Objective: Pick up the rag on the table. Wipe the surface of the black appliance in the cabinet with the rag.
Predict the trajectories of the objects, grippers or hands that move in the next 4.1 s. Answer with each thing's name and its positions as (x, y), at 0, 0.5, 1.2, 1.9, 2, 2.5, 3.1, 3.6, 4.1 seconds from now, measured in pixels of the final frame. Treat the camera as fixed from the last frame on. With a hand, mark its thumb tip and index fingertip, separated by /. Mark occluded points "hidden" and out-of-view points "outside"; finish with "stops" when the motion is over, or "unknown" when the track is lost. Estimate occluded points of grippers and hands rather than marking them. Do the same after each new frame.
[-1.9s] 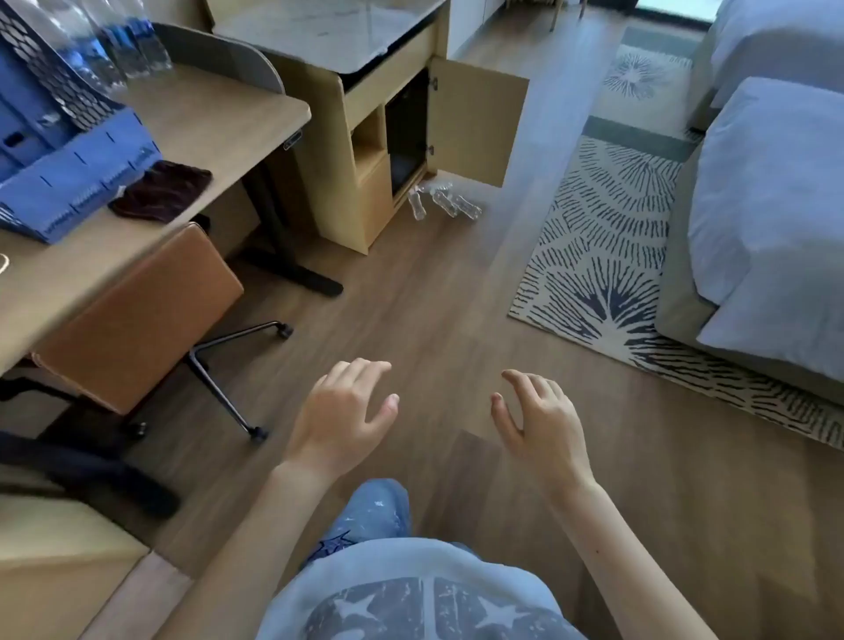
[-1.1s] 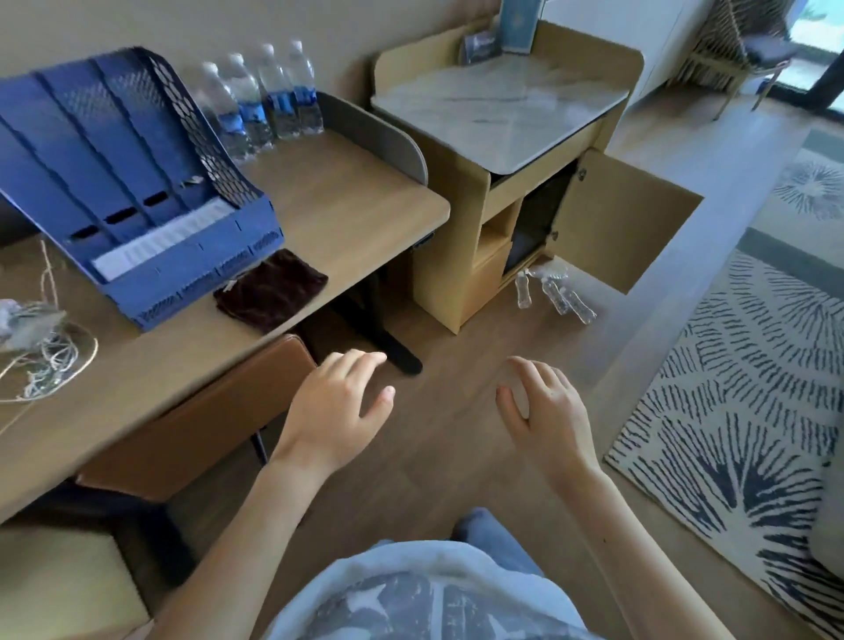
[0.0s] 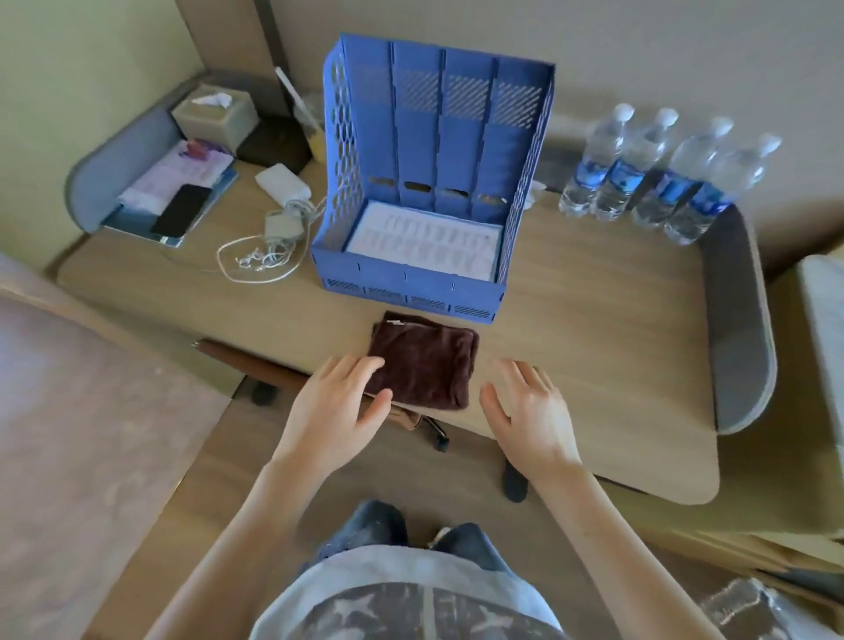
dark brown rag: (422, 362) (422, 362) (413, 357) (405, 358) (404, 355) (492, 385) outside outside outside
left hand: (383, 391)/(379, 365) (359, 373)/(360, 350) (348, 370)/(353, 352) (340, 368)/(347, 356) (342, 366)/(347, 354) (430, 352)/(442, 334) outside outside outside
right hand: (494, 386)/(498, 383) (455, 375)/(464, 349) (413, 374)/(449, 344) (416, 378)/(435, 346) (415, 374)/(433, 344) (505, 389)/(537, 372) outside outside outside

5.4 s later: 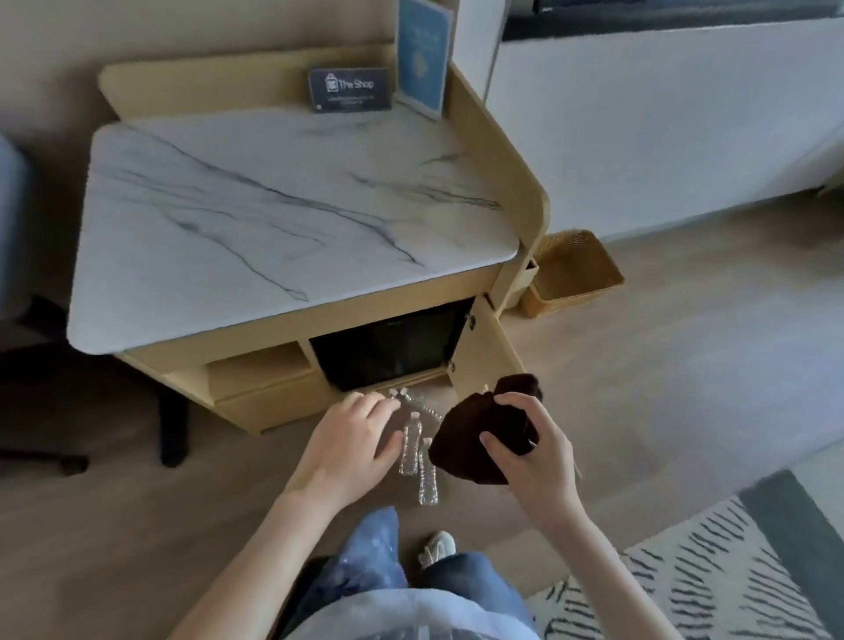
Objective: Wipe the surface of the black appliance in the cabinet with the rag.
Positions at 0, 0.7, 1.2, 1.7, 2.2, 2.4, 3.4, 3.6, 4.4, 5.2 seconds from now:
dark brown rag: (481, 430) (391, 390) (396, 387) (399, 367) (388, 350) (387, 348) (388, 341) (389, 337) (409, 338) (393, 340)
left hand: (397, 432)/(394, 405) (354, 396)/(355, 386) (373, 388)/(374, 376) (362, 350)/(361, 334) (357, 337)/(359, 321) (357, 335)/(360, 321) (349, 340)/(350, 328) stops
right hand: (484, 440)/(495, 404) (397, 395)/(397, 376) (400, 386)/(402, 374) (404, 365)/(406, 353) (392, 343)/(392, 335) (391, 341)/(395, 336) (381, 336)/(394, 328) (369, 343)/(374, 338) (407, 335)/(417, 328) (375, 342)/(380, 337)

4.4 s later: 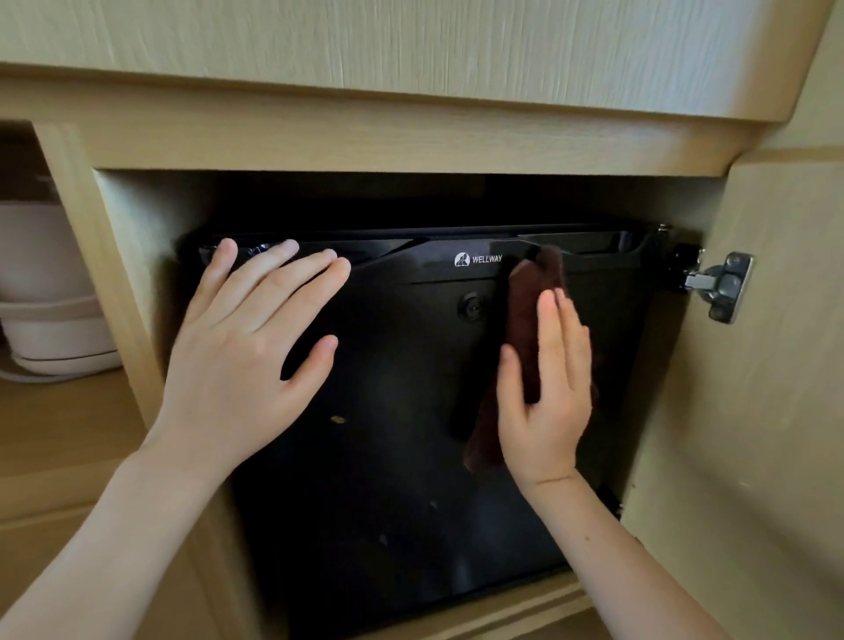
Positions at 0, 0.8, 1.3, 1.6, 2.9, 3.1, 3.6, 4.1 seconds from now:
dark brown rag: (525, 350) (477, 335) (437, 325) (424, 400) (405, 369) (407, 387) (381, 380) (605, 352)
left hand: (324, 320)/(333, 254) (299, 318)/(333, 257) (263, 395)/(265, 315) (265, 394)/(268, 313) (261, 400)/(271, 316) (261, 399)/(271, 314) (261, 403)/(268, 314) (341, 403)/(358, 322)
right hand: (517, 345)/(553, 297) (414, 361)/(432, 310) (392, 355)/(398, 302) (392, 440)/(361, 408) (344, 402)/(354, 353) (391, 386)/(394, 339) (339, 413)/(318, 376) (600, 340)/(636, 308)

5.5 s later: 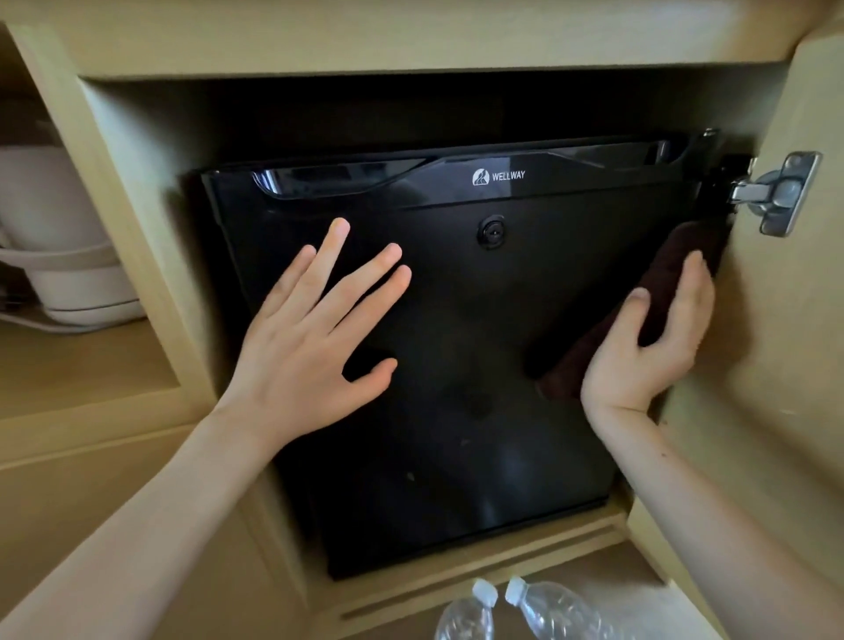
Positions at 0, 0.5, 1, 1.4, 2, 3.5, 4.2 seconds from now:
dark brown rag: (646, 310) (603, 328) (523, 338) (628, 331) (516, 368) (461, 403) (465, 407)
left hand: (387, 342)/(397, 259) (396, 352)/(409, 272) (397, 350)/(414, 272) (397, 349)/(415, 273) (367, 407)/(394, 342) (345, 408)/(369, 325) (346, 405)/(371, 325)
right hand: (650, 294)/(697, 264) (606, 326)/(626, 281) (487, 369)/(477, 330) (636, 317)/(676, 281) (494, 398)/(470, 370) (430, 409)/(433, 376) (434, 412)/(435, 380)

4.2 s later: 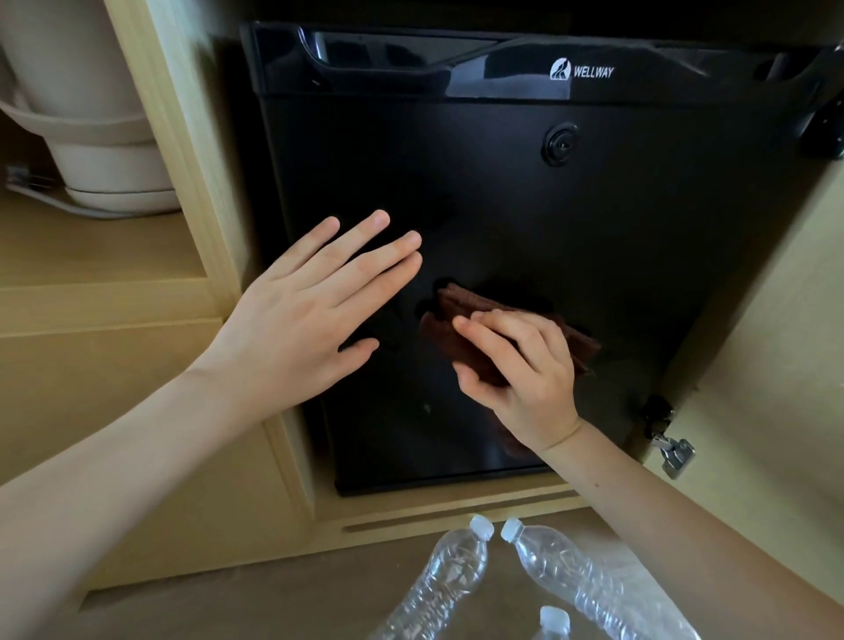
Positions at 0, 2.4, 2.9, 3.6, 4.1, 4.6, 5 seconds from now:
dark brown rag: (494, 343) hidden hidden (490, 413) (516, 414) (548, 374) (538, 369)
left hand: (371, 327)/(409, 240) (398, 320)/(428, 237) (398, 321)/(432, 240) (424, 344)/(465, 279) (427, 343)/(467, 278) (434, 342)/(476, 280) (448, 345)/(492, 281)

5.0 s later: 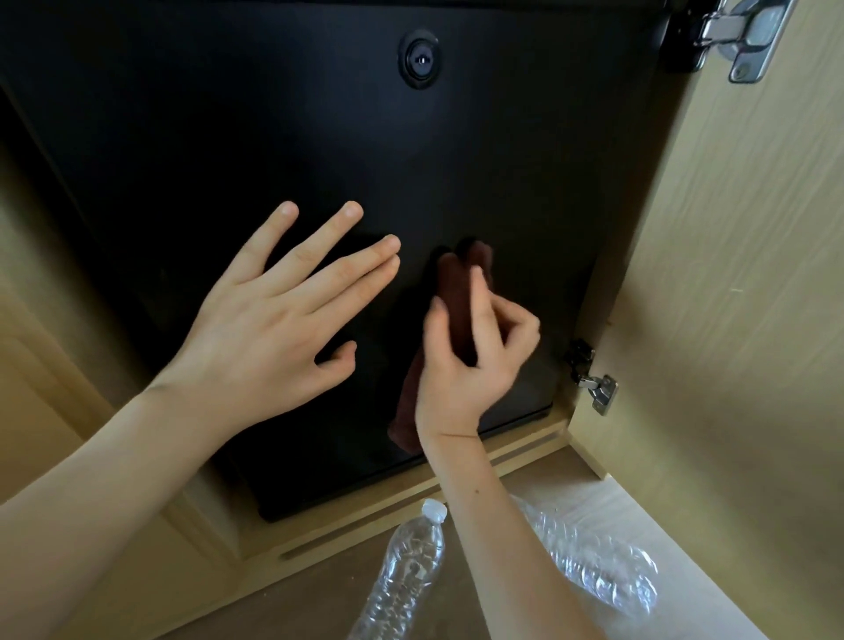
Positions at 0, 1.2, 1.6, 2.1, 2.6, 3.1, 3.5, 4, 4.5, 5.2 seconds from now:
dark brown rag: (456, 330) (480, 358) (406, 444) (404, 409) (401, 366) (418, 350) (362, 225) (399, 130) (325, 263) (310, 48)
left hand: (351, 322)/(384, 239) (371, 319)/(395, 233) (368, 318)/(397, 235) (324, 336)/(360, 257) (292, 360)/(323, 273) (300, 353)/(318, 255) (246, 327)/(224, 180) (174, 278)/(143, 114) (54, 224)/outside (127, 185)/outside
right hand: (446, 299)/(479, 275) (498, 316)/(530, 297) (457, 407)/(489, 398) unknown

